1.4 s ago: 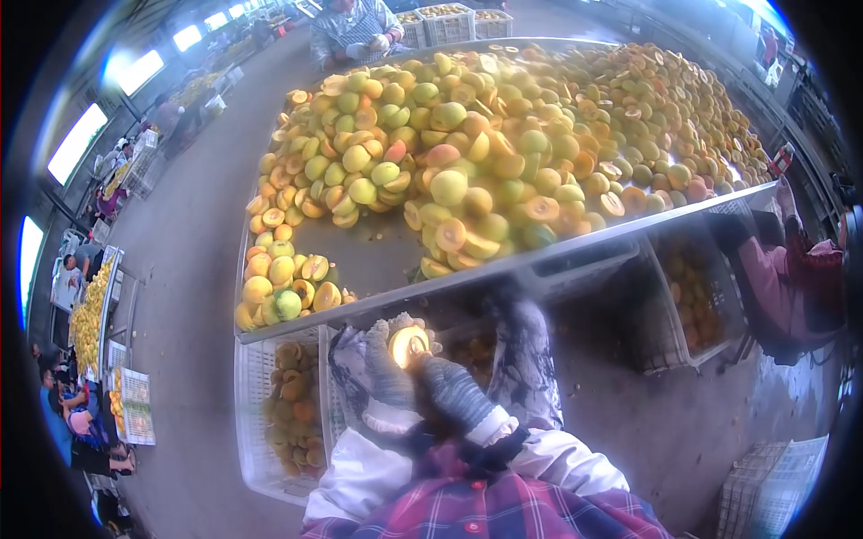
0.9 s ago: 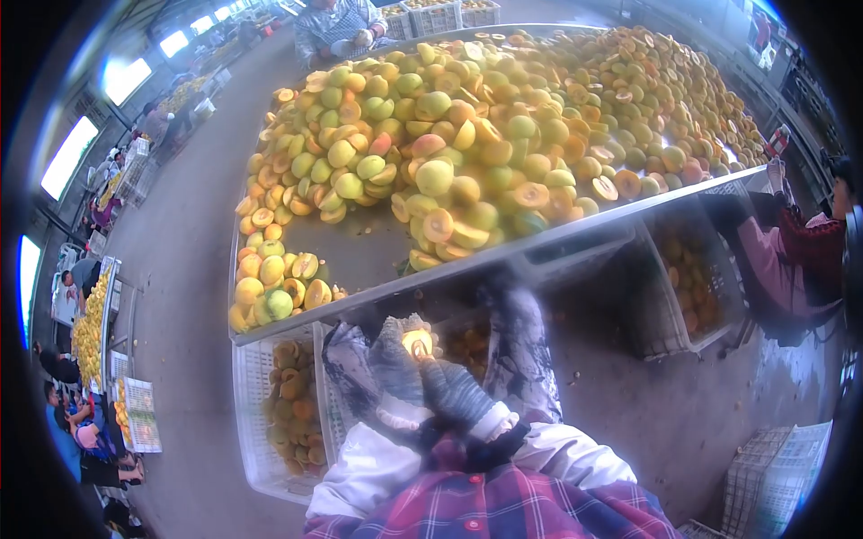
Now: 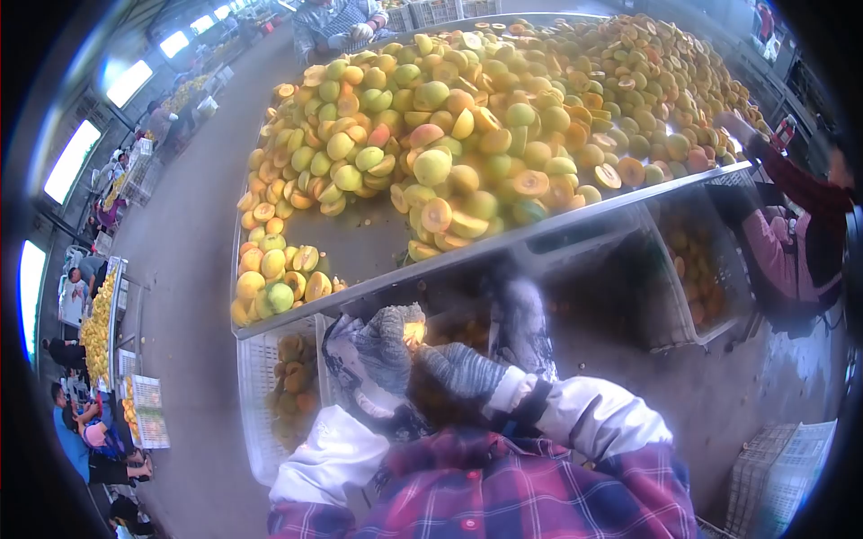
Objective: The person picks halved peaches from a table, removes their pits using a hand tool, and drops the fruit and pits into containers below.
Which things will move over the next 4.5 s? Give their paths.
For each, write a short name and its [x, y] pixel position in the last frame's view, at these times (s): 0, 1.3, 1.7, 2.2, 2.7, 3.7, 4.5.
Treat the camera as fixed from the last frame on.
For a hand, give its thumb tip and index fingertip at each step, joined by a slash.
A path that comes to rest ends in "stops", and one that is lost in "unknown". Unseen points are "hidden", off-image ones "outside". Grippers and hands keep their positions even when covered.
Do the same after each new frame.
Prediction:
small metal pitting tool: [417, 349] [424, 389] [424, 388] [428, 387] [392, 355] [426, 362] [425, 358]
yellow peach half: [413, 334] [305, 395] hidden hidden hidden hidden hidden
yellow peach half: [422, 251] [422, 251] [403, 246] [379, 239] [358, 344] [417, 351] [422, 340]
left hand: [395, 314]/[411, 314] [297, 376]/[302, 372] [402, 242]/[388, 244] [370, 234]/[366, 222] [327, 318]/[356, 306] [399, 313]/[420, 329] [397, 318]/[417, 319]
right hand: [427, 347]/[424, 345] [422, 402]/[422, 413] [424, 381]/[425, 403] [434, 387]/[427, 391] [400, 366]/[394, 363] [422, 403]/[418, 376] [415, 377]/[408, 370]

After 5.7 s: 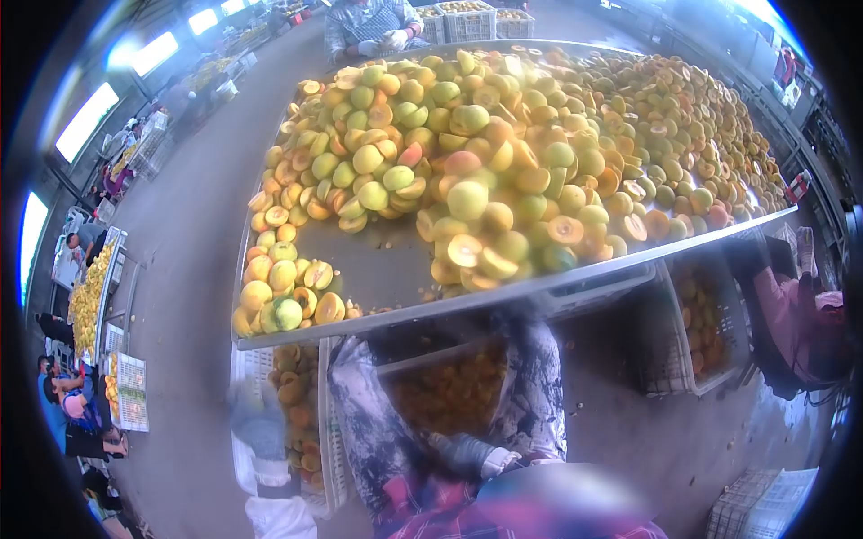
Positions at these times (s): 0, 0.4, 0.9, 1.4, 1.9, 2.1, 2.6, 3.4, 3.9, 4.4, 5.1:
small metal pitting tool: [434, 439] [445, 423] [472, 399] [441, 396] [445, 396] [443, 397] [444, 404] [448, 416] [443, 424] [431, 433] [450, 417]
orange peach half: [464, 251] [468, 248] [432, 350] [430, 389] [436, 391] [437, 387] [442, 395] [445, 406] [448, 423] [308, 437] hidden
left hand: [269, 381]/[254, 378] [478, 252]/[459, 232] [437, 348]/[439, 330] [425, 381]/[428, 363] [418, 370]/[436, 364] [422, 364]/[431, 362] [418, 366]/[443, 371] [448, 364]/[456, 375] [428, 377]/[453, 392] [275, 386]/[314, 387] [442, 270]/[430, 255]
right hand: [432, 431]/[421, 442] [445, 414]/[436, 417] [467, 415]/[449, 417] [439, 414]/[437, 393] [443, 411]/[436, 397] [440, 413]/[435, 402] [432, 436]/[439, 409] [442, 431]/[439, 440] [440, 431]/[442, 441] [435, 454]/[420, 448] [451, 413]/[439, 415]

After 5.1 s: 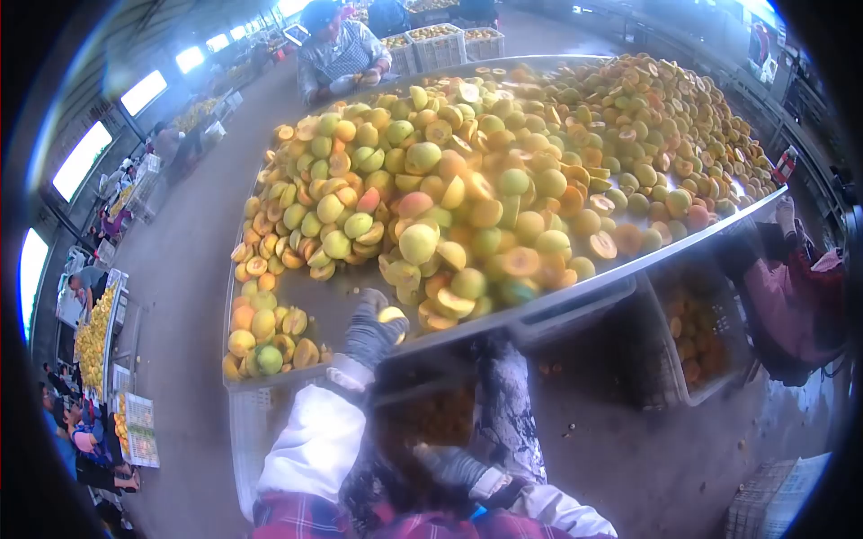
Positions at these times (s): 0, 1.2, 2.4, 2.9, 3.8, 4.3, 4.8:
small metal pitting tool: [422, 450] [389, 432] [391, 418] [388, 423] [398, 487] [406, 446] [388, 439]
yellow peach half: [392, 321] [376, 431] [386, 436] [363, 440] hidden hidden hidden
yellow-green peach half: [336, 244] [336, 244] [336, 244] [336, 244] [336, 244] [334, 298] [337, 374]
left hand: [399, 314]/[388, 299] [355, 410]/[368, 401] [348, 402]/[369, 401] [341, 395]/[362, 396] [270, 425]/[258, 423] [338, 251]/[349, 219] [301, 354]/[339, 349]
right hand: [421, 446]/[413, 448] [387, 440]/[388, 433] [408, 421]/[390, 422] [385, 435]/[391, 457] [383, 480]/[396, 499] [413, 443]/[414, 452] [387, 442]/[380, 446]

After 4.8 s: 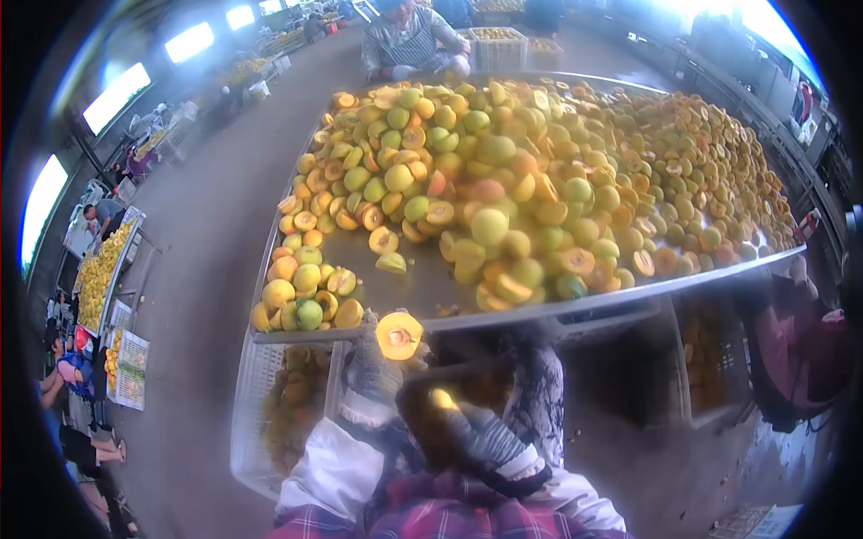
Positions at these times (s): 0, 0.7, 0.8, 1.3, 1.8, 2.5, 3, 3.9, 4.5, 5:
small metal pitting tool: [446, 406] [445, 414] [448, 409] [457, 405] [457, 409] [460, 413] [456, 419] [457, 420] [441, 433] [447, 444]
yellow-green peach half: [398, 336] [415, 388] [419, 390] [434, 401] [446, 405] [462, 403] [458, 406] [459, 407] [448, 420] hidden
left hand: [367, 308]/[404, 311] [399, 374]/[417, 369] [391, 370]/[420, 367] [431, 381]/[443, 376] [427, 387]/[451, 379] [448, 380]/[464, 383] [453, 387]/[460, 389] [464, 401]/[469, 393] [445, 392]/[466, 401] [272, 385]/[264, 380]
right hand: [449, 407]/[432, 413] [445, 434]/[440, 422] [442, 436]/[440, 414] [444, 430]/[443, 405] [456, 415]/[442, 422] [458, 424]/[451, 422] [445, 442]/[447, 445] [461, 426]/[447, 450] [453, 422]/[434, 438] [448, 453]/[438, 443]

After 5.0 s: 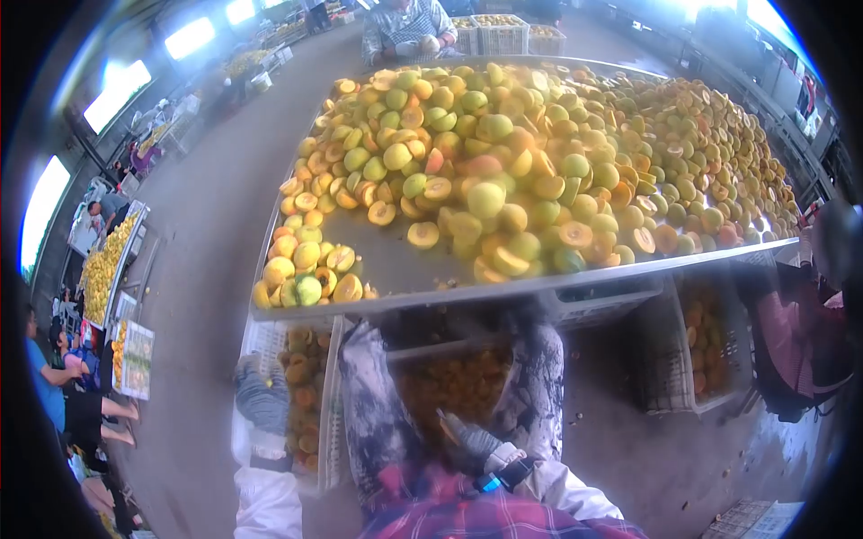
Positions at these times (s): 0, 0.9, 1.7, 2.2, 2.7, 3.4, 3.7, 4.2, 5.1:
small metal pitting tool: [445, 422] [450, 372] [426, 382] [448, 392] [448, 377] [437, 399] [439, 400] [435, 382] [433, 398]
yellow peach half: hidden [397, 316] [417, 376] [447, 379] [447, 359] [439, 391] [438, 387] [440, 365] [427, 383]
left hand: [269, 358]/[261, 354] [393, 292]/[411, 297] [390, 348]/[405, 347] [445, 349]/[452, 348] [440, 323]/[454, 339] [428, 354]/[441, 361] [425, 337]/[446, 365] [417, 321]/[437, 340] [412, 367]/[431, 347]
right hand: [446, 432]/[436, 421] [457, 369]/[440, 365] [417, 417]/[420, 387] [433, 411]/[428, 412] [437, 392]/[438, 379] [426, 428]/[417, 416] [432, 425]/[420, 406] [427, 393]/[417, 393] [423, 412]/[421, 390]

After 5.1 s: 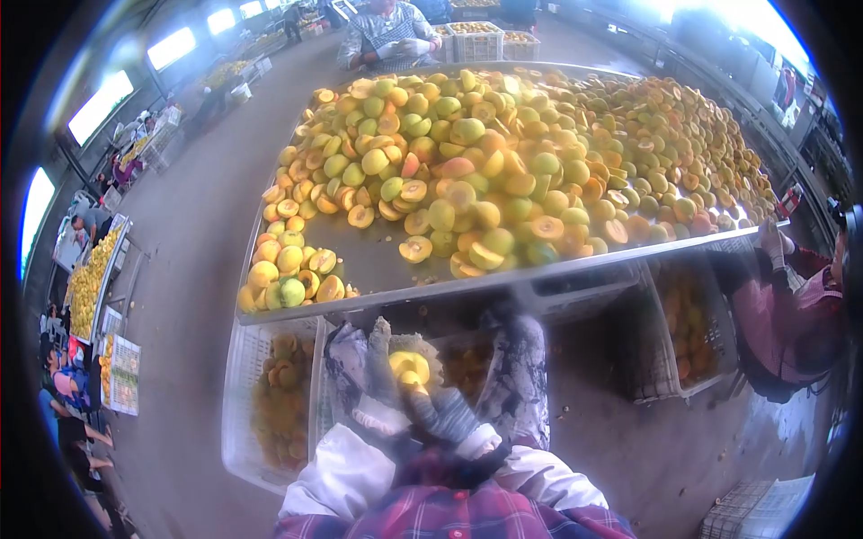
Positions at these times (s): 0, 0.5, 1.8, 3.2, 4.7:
small metal pitting tool: [417, 389] [426, 407] [425, 406] [429, 378] [442, 392]
yellow peach half: [415, 249] [415, 249] [395, 359] [428, 358] [444, 377]
left hand: [394, 351]/[411, 334] [276, 333]/[263, 327] [386, 342]/[408, 341] [418, 355]/[420, 344] [424, 336]/[449, 355]
right hand: [407, 402]/[405, 382] [439, 400]/[422, 398] [425, 424]/[411, 418] [430, 387]/[422, 392] [431, 416]/[433, 401]

